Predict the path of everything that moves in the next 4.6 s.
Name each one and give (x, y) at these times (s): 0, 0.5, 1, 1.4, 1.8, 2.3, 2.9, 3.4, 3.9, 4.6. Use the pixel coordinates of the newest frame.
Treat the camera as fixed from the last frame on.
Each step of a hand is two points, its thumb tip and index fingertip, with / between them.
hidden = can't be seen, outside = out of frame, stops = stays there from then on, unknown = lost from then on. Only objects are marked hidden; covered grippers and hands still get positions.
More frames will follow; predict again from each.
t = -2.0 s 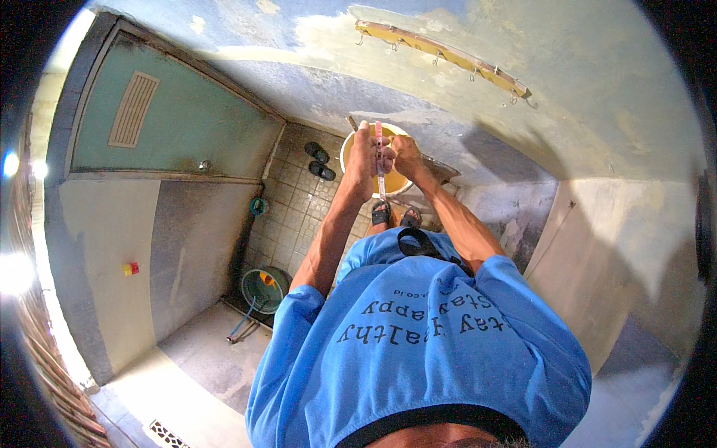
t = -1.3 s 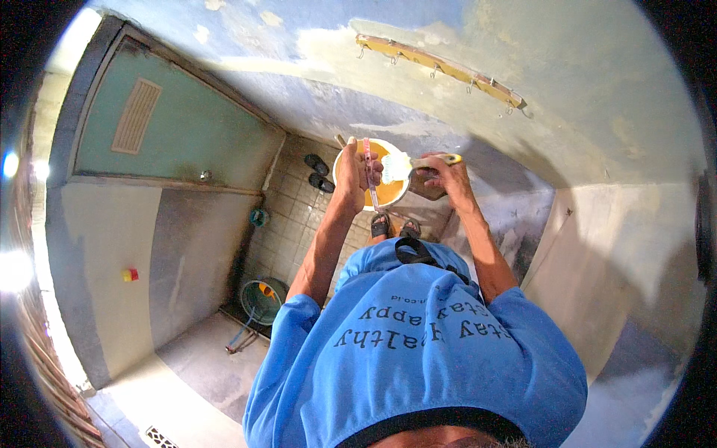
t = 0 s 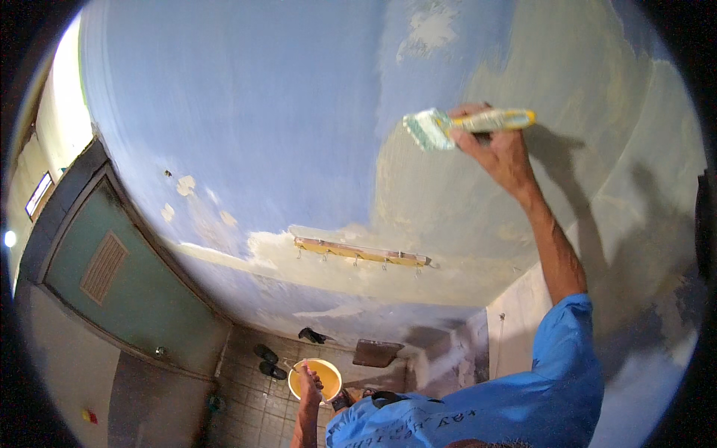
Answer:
white bucket of yellow paint: (315, 381) (306, 404) (314, 398) (313, 397) (313, 390) (313, 385) (313, 378) (312, 399) stops
wide paintbrush with yellow and green handle: (462, 124) (447, 22) (437, 69) outside outside (446, 13) outside (429, 100) (411, 152) (401, 151)
left hand: (299, 363)/(314, 372) (291, 387)/(304, 395) (299, 382)/(310, 390) (299, 381)/(310, 388) (301, 369)/(311, 378) (302, 356)/(312, 366) (299, 362)/(309, 373) (298, 380)/(307, 391) (299, 386)/(307, 397) (301, 387)/(312, 395)
right hand: (455, 137)/(455, 120) (449, 27)/(445, 21) (445, 71)/(427, 59) outside outside (450, 19)/(441, 9) outside (434, 101)/(422, 93) (420, 151)/(405, 145) (402, 158)/(397, 154)

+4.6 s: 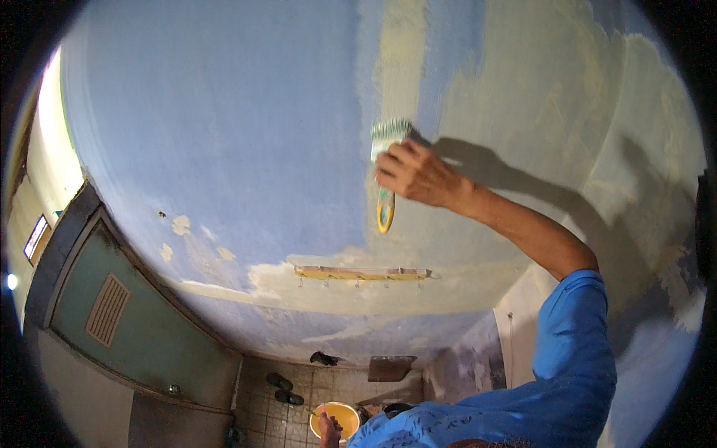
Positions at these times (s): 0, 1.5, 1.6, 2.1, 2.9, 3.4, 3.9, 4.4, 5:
wide paintbrush with yellow and green handle: (388, 170) (433, 20) (409, 68) (404, 130) (442, 129) (411, 164) (468, 145) (392, 210) (403, 73)
right hand: (389, 177)/(384, 174) (431, 29)/(423, 16) (419, 68)/(397, 59) (404, 143)/(404, 133) (427, 134)/(429, 122) (413, 169)/(403, 161) (460, 143)/(463, 134) (399, 209)/(385, 205) (409, 70)/(399, 62)

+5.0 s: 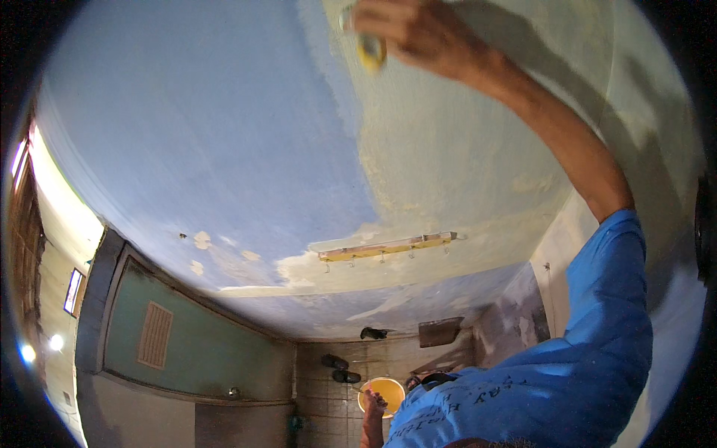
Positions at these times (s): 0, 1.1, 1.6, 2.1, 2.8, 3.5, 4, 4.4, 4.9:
wide paintbrush with yellow and green handle: (363, 36) (368, 71) outside (405, 129) (363, 75) (422, 15) outside (459, 53) (460, 27)
right hand: (369, 31)/(355, 26) (369, 76)/(367, 68) outside (408, 126)/(397, 119) (360, 71)/(357, 64) (427, 6)/(423, 1) outside (467, 61)/(448, 49) (459, 44)/(451, 34)

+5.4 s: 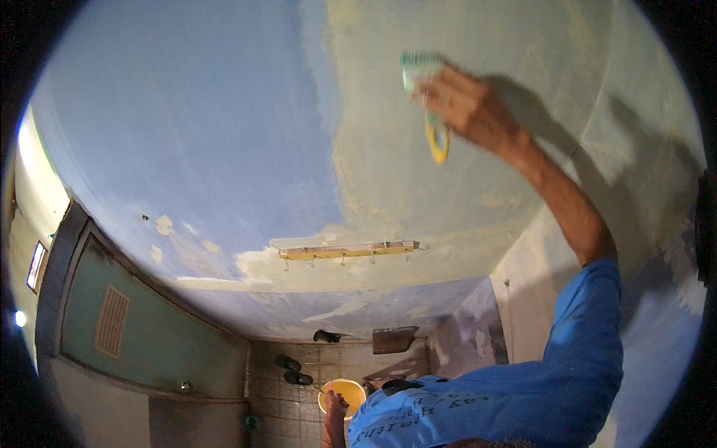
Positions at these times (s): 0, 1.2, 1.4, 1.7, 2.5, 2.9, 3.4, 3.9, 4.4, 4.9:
white bucket of yellow paint: (342, 399) (344, 400) (345, 400) (343, 400) (345, 401) (345, 400) (344, 402) (343, 400) (340, 388) (346, 380)
wide paintbrush with yellow and green handle: (429, 103) (402, 53) (424, 6) (369, 27) (353, 14) (369, 164) (381, 192) (391, 217) (402, 270) (409, 307)
left hand: (327, 388)/(338, 394) (329, 387)/(341, 396) (328, 389)/(340, 397) (330, 389)/(339, 394) (331, 389)/(342, 394) (332, 391)/(342, 397) (330, 390)/(340, 396) (331, 387)/(338, 394) (325, 377)/(333, 386) (333, 368)/(340, 376)
right hand: (436, 99)/(417, 92) (393, 73)/(388, 57) (417, 6)/(416, 3) (379, 24)/(367, 15) (343, 3)/outside (371, 163)/(361, 159) outside (393, 214)/(391, 212) outside/(425, 1) (406, 306)/(406, 302)

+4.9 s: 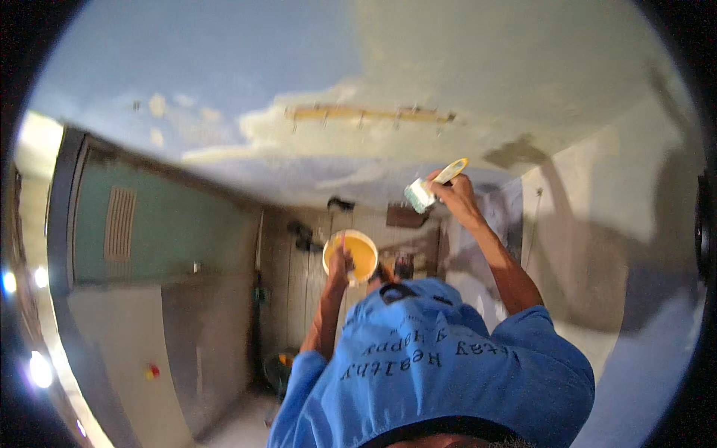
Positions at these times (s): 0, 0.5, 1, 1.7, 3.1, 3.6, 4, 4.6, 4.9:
white bucket of yellow paint: (351, 256) (355, 242) (353, 240) (354, 241) hidden hidden hidden hidden hidden
wide paintbrush with yellow and green handle: (432, 186) (380, 221) (366, 221) (368, 214) hidden hidden hidden hidden hidden
left hand: (339, 241)/(345, 251) (338, 224)/(354, 233) (335, 217)/(357, 227) (330, 217)/(355, 227) (335, 216)/(345, 222) (350, 230)/(348, 231) (353, 234)/(348, 233) (353, 239)/(347, 237) (353, 242)/(347, 239)
right hand: (430, 185)/(430, 180) (381, 220)/(380, 217) (356, 228)/(367, 228) (366, 223)/(366, 219) unknown

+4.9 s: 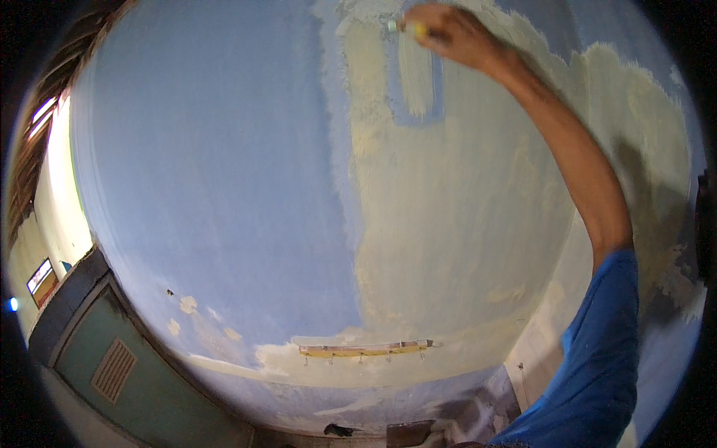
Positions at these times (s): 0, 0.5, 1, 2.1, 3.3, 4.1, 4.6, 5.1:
wide paintbrush with yellow and green handle: (408, 28) (427, 105) (411, 95) (397, 132) (428, 44) (458, 88) (417, 139) (428, 141)
right hand: (414, 39)/(417, 30) (430, 115)/(420, 104) (420, 95)/(405, 88) (404, 132)/(394, 128) (426, 43)/(434, 49) (446, 89)/(448, 80) (406, 140)/(402, 130) (433, 145)/(425, 136)

